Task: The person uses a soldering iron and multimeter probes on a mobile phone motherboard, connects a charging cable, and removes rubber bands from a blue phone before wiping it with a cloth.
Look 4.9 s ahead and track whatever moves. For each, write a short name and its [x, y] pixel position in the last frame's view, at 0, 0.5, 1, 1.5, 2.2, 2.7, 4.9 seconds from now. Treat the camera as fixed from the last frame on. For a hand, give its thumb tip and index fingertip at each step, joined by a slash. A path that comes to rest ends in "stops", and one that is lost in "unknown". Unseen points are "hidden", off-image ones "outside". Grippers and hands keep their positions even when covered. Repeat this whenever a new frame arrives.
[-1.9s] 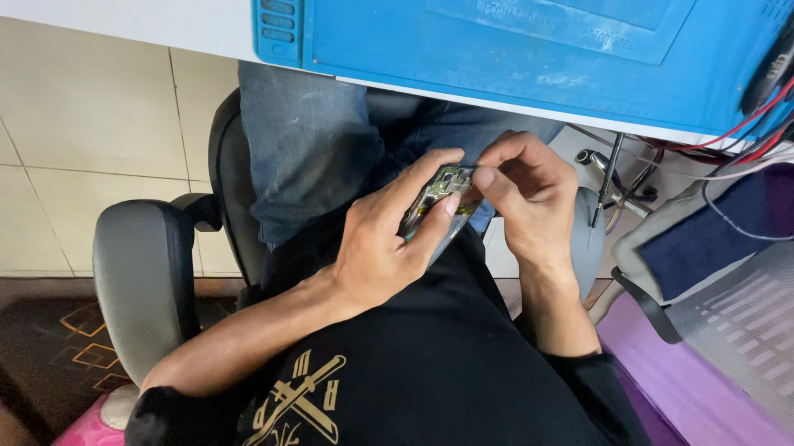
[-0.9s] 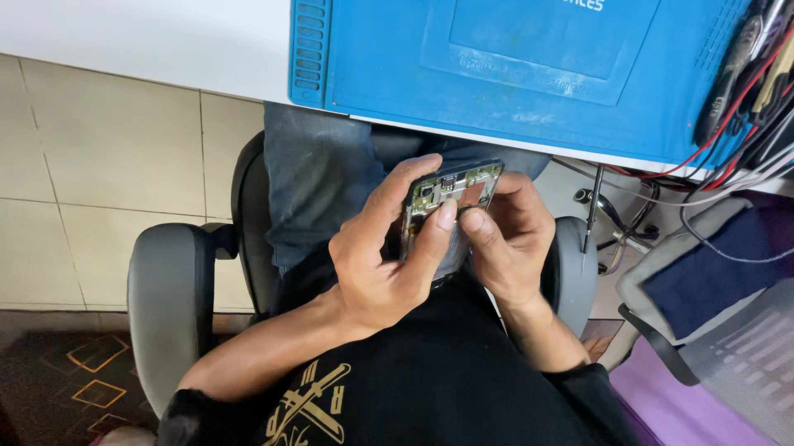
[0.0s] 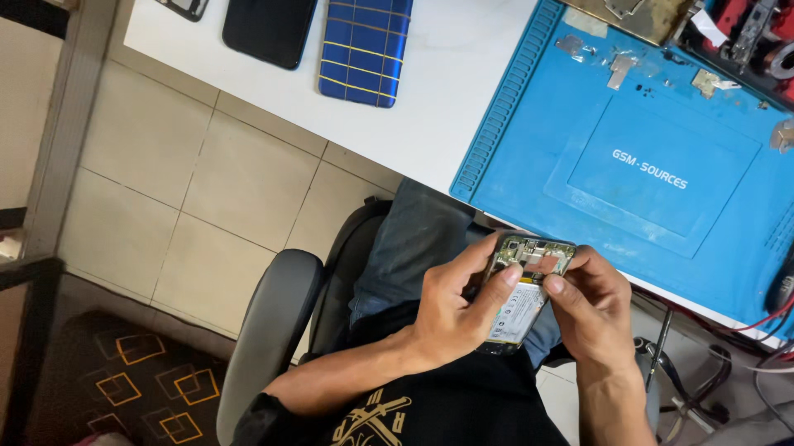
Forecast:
opened phone with exposed motherboard and battery: [521, 292] [524, 284] [524, 288] [444, 247] [415, 229] [411, 233] hidden
left hand: [514, 272]/[530, 247] [490, 264]/[514, 210] [519, 272]/[526, 217] [422, 231]/[424, 173] [414, 229]/[387, 159] [399, 213]/[382, 158] unknown
right hand: [551, 282]/[552, 272] [560, 268]/[574, 262] [554, 269]/[565, 265] [471, 227]/[482, 227] [442, 213]/[477, 191] [427, 211]/[418, 186] outside

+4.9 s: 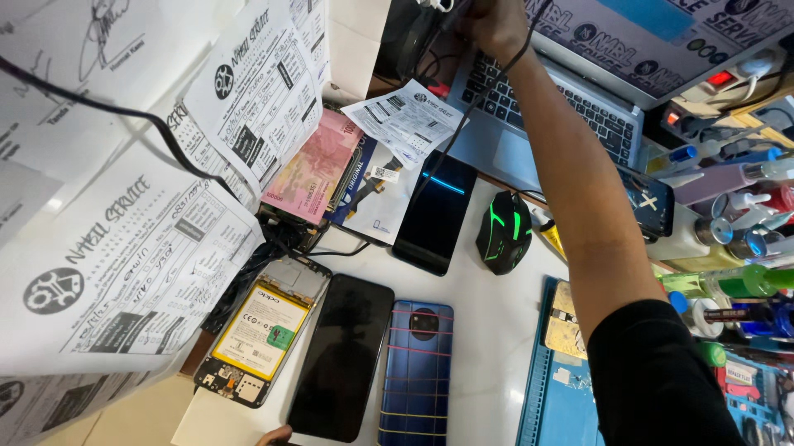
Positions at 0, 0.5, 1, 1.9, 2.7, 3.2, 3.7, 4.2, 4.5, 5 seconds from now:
right hand: [464, 23]/[461, 20] [461, 14]/[471, 17] [473, 33]/[486, 21] outside outside outside outside outside outside outside

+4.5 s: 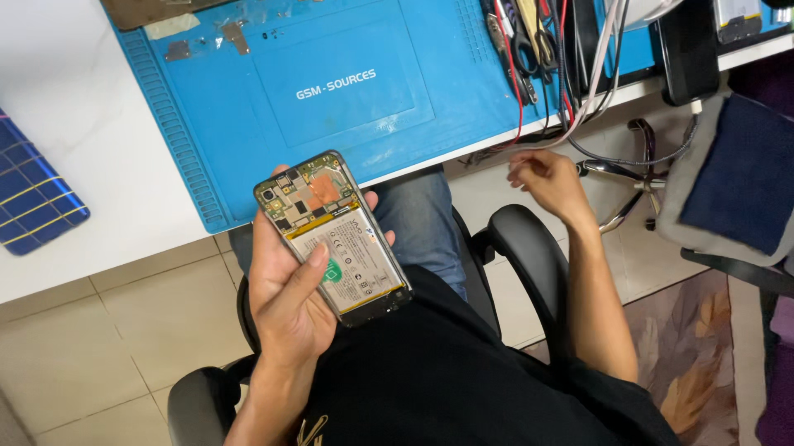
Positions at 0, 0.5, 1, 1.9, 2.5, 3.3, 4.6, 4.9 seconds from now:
opened phone with exposed motherboard and battery: [333, 239] [320, 229] [277, 234] [302, 224] [351, 246] [345, 250] [299, 247] [307, 227]
white charging cable: hidden hidden hidden hidden hidden hidden [589, 134] [566, 216]
left hand: [323, 247]/[285, 171] [320, 240]/[275, 174] [280, 247]/[234, 195] [304, 232]/[282, 194] [336, 252]/[327, 216] [326, 237]/[332, 225] [246, 211]/[276, 185] [251, 184]/[280, 159]
right hand: [524, 171]/[511, 166] [509, 172]/[535, 141] [492, 201]/[488, 190] [465, 190]/[478, 211] [372, 225]/[376, 219] [346, 213]/[356, 212] [568, 144]/[578, 149] [548, 237]/[545, 254]

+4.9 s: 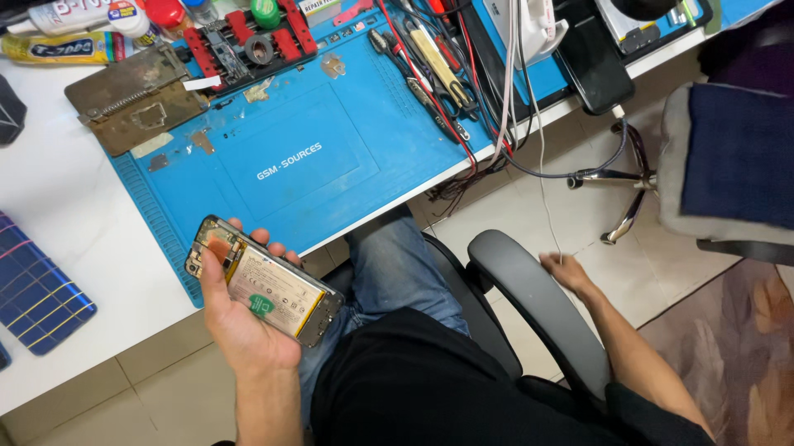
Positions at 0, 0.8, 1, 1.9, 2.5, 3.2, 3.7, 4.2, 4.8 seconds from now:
opened phone with exposed motherboard and battery: [264, 282] [222, 219] [210, 206] [200, 196] [220, 192] [309, 173] [314, 158] [341, 156] [340, 154]
white charging cable: [552, 229] [459, 202] [349, 274] [318, 238] [342, 239] hidden hidden hidden [430, 207]
blue phone wrapped in rubber bands: [35, 287] [35, 287] [35, 287] [35, 287] [35, 287] [35, 287] [35, 287] [26, 271] [241, 305]
left hand: [206, 254]/[235, 228] [137, 196]/[168, 155] [120, 187]/[154, 145] [116, 182]/[152, 143] [161, 172]/[204, 130] [267, 139]/[291, 158] [267, 172]/[236, 159] [98, 259]/outside [304, 315]/[183, 316]
right hand: [539, 253]/[541, 270] [441, 243]/[431, 222] [322, 288]/[324, 282] [293, 243]/[325, 266] [320, 244]/[368, 249] [335, 251]/[335, 142] [348, 206]/[333, 118] [369, 195]/[360, 143] [257, 262]/[241, 218]

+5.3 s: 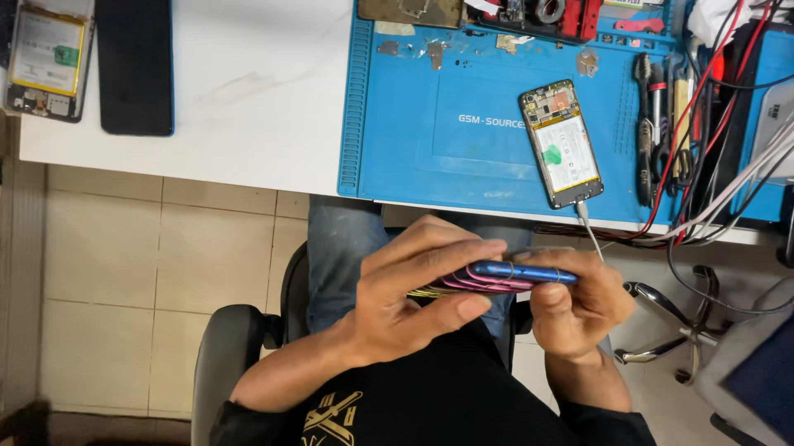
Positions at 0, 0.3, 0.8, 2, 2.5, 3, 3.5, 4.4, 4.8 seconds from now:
blue phone wrapped in rubber bands: [490, 278] [515, 288] [514, 283] [398, 283] [391, 295] [397, 276] [408, 252] [373, 228] [397, 238]
left hand: [480, 296]/[489, 242] [495, 294]/[502, 260] [503, 291]/[496, 235] [427, 311]/[433, 281] [434, 316]/[436, 290] [398, 314]/[423, 242] [391, 285]/[410, 205] [387, 336]/[362, 197] [439, 321]/[355, 156]
right hand: [552, 289]/[536, 258] [557, 298]/[541, 267] [540, 309]/[536, 253] [451, 300]/[460, 271] [456, 304]/[461, 284] [438, 282]/[444, 267] [409, 249]/[413, 228] [470, 219]/[459, 213] [530, 329]/[563, 213]

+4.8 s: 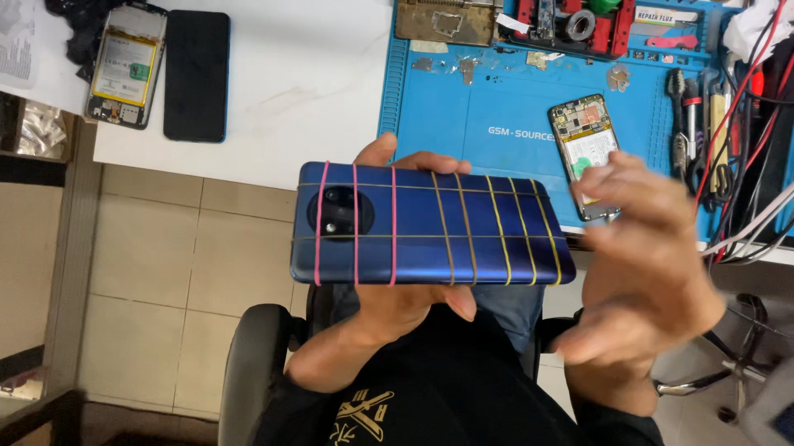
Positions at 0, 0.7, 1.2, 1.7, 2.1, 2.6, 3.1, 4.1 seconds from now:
blue phone wrapped in rubber bands: [431, 225] [442, 233] [467, 229] [431, 212] [435, 222] [393, 252] [398, 295] [421, 271]
left hand: [467, 308]/[392, 151] [499, 294]/[417, 175] [415, 194]/[454, 169] [465, 267]/[403, 152] [451, 280]/[405, 145] [400, 268]/[390, 218] [419, 314]/[409, 281] [470, 280]/[464, 256]
right hand: [558, 320]/[593, 207] [512, 286]/[518, 260] [469, 294]/[475, 277] [527, 299]/[586, 234] [562, 300]/[549, 266] [545, 302]/[565, 219] [535, 288]/[524, 257] [503, 273]/[517, 234]

